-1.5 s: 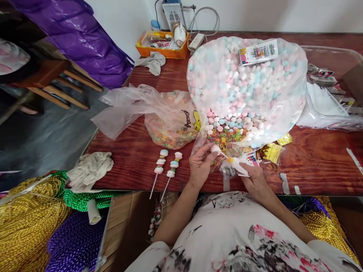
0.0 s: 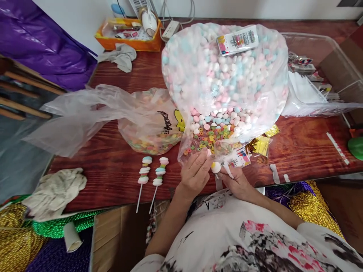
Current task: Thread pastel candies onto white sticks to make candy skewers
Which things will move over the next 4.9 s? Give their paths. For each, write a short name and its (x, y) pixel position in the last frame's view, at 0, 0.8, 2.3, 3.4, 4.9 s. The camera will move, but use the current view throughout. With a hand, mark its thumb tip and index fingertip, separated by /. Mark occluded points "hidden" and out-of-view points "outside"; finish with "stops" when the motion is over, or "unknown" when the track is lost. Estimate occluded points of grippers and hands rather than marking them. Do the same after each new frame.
candy skewer with pink and white candies: (216, 166) (237, 151) (223, 161) (219, 164) (224, 168)
bunch of white sticks: (229, 168) (256, 155) (234, 168) (232, 180) (238, 179)
pale pink macaron candy: (209, 153) (235, 147) (220, 159) (216, 163) (222, 166)
left hand: (204, 165)/(214, 156) (198, 147)/(201, 146) (202, 149)/(207, 143) (207, 163)/(202, 161) (219, 168)/(210, 152)
right hand: (218, 173)/(222, 184) (238, 159)/(238, 168) (236, 172)/(230, 178) (239, 179)/(223, 172) (236, 178)/(225, 179)

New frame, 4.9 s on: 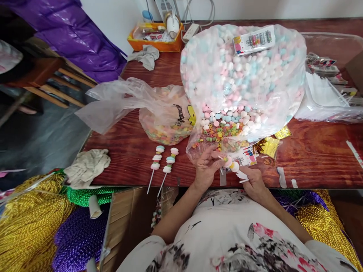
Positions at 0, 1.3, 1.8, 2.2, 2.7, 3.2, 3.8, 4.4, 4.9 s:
candy skewer with pink and white candies: (230, 163) (247, 148) (250, 151) (248, 151) (246, 152) (241, 154) (239, 155) (239, 155) (229, 160)
bunch of white sticks: (242, 176) (269, 157) (271, 159) (270, 161) (266, 163) (260, 164) (257, 166) (256, 166) (242, 172)
pale pink macaron candy: (228, 162) (246, 146) (249, 148) (248, 150) (246, 152) (240, 153) (239, 154) (238, 154) (229, 159)
pink macaron candy: hidden hidden hidden hidden hidden hidden (214, 127) (217, 135) (218, 147)
left hand: (225, 162)/(218, 146) (214, 122)/(216, 123) (213, 123)/(215, 126) (216, 124)/(218, 117) (212, 129)/(218, 127) (211, 130)/(216, 132) (215, 125)/(216, 125) (219, 137)/(219, 130) (217, 152)/(217, 145)
right hand: (241, 174)/(230, 174) (248, 157)/(245, 166) (251, 160)/(249, 169) (251, 161)/(248, 171) (247, 164)/(246, 174) (244, 164)/(244, 175) (243, 165)/(244, 176) (242, 166)/(244, 177) (240, 173)/(232, 177)

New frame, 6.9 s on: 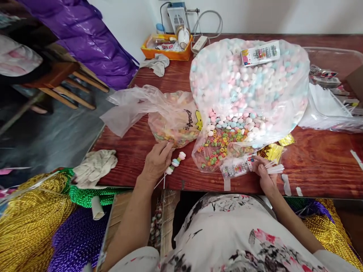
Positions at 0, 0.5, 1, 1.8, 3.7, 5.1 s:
candy skewer with pink, blue and white candies: (175, 163) (170, 162) (225, 159) (320, 156) (316, 155) (316, 155)
candy skewer with pink and white candies: (177, 159) (163, 156) (214, 153) (304, 149) (297, 153) (297, 153)
bunch of white sticks: (275, 169) (272, 178) (324, 182) (322, 153) (332, 147) (334, 149)
left hand: (172, 151)/(174, 144) (173, 167)/(154, 154) unknown
right hand: (258, 165)/(250, 158) (256, 171)/(250, 165) (303, 169)/(294, 165) (317, 157)/(307, 154) (329, 149)/(315, 157) (326, 151)/(312, 157)

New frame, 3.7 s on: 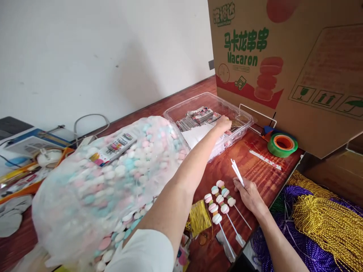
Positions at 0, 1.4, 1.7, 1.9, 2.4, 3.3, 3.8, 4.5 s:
bunch of white sticks: (238, 173) (240, 172) (244, 169) (247, 173) (233, 218) (235, 235) (228, 245) (220, 256)
left hand: (235, 122)/(234, 117) (214, 137)/(219, 136) (213, 146)/(219, 146) (199, 207)/(206, 208) outside outside outside (125, 254)/(134, 244)
right hand: (235, 179)/(236, 190) (236, 182)/(237, 190) (238, 181)/(240, 190) (239, 183)/(239, 187) (232, 227)/(233, 222) (216, 240)/(217, 228) unknown

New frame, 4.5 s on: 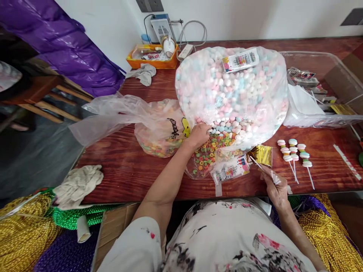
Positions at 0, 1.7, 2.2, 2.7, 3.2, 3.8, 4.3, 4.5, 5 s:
bunch of white sticks: (275, 178) hidden (241, 171) (242, 174) (261, 165) (284, 170) (256, 173) (244, 174) (232, 170)
white stick for a candy skewer: (256, 164) hidden (226, 159) (226, 166) (231, 154) (263, 156) (238, 167) (227, 164) (220, 163)
blue macaron candy: hidden (215, 141) (214, 150) (218, 153) (238, 165) (264, 164) (243, 168) (234, 169) (227, 167)
left hand: (208, 134)/(211, 133) (214, 145)/(213, 135) (216, 155)/(212, 145) (219, 155)/(218, 152) (233, 175)/(238, 165) (208, 149)/(210, 149) (203, 148)/(205, 148) (203, 152)/(203, 151) (208, 160)/(210, 160)

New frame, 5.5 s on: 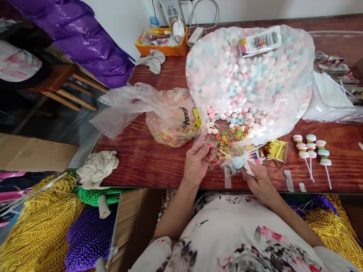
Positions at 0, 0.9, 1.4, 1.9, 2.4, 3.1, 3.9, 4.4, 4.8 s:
bunch of white sticks: (248, 167) (270, 160) (257, 162) (256, 163) (238, 162) (242, 170) (238, 170) (235, 172) (244, 170)
white stick for a candy skewer: (230, 157) (249, 151) (238, 152) (238, 154) (226, 154) (227, 156) (229, 158) stops
blue macaron candy: (238, 162) (253, 157) (246, 158) (245, 160) (232, 158) (237, 161) (237, 161) (231, 163) (237, 163)
left hand: (211, 147)/(211, 145) (212, 142)/(214, 141) (213, 133)/(216, 133) (212, 137)/(215, 137) (222, 151)/(217, 146) (216, 149)/(211, 140) (220, 156)/(220, 149) (221, 156)/(222, 149) (215, 153)/(208, 137)
right hand: (243, 169)/(243, 178) (253, 165)/(253, 174) (249, 165)/(251, 175) (249, 167)/(249, 174) (242, 167)/(237, 172) (246, 171)/(241, 176) (249, 173)/(239, 171) (239, 173)/(233, 176) (245, 170)/(240, 175)

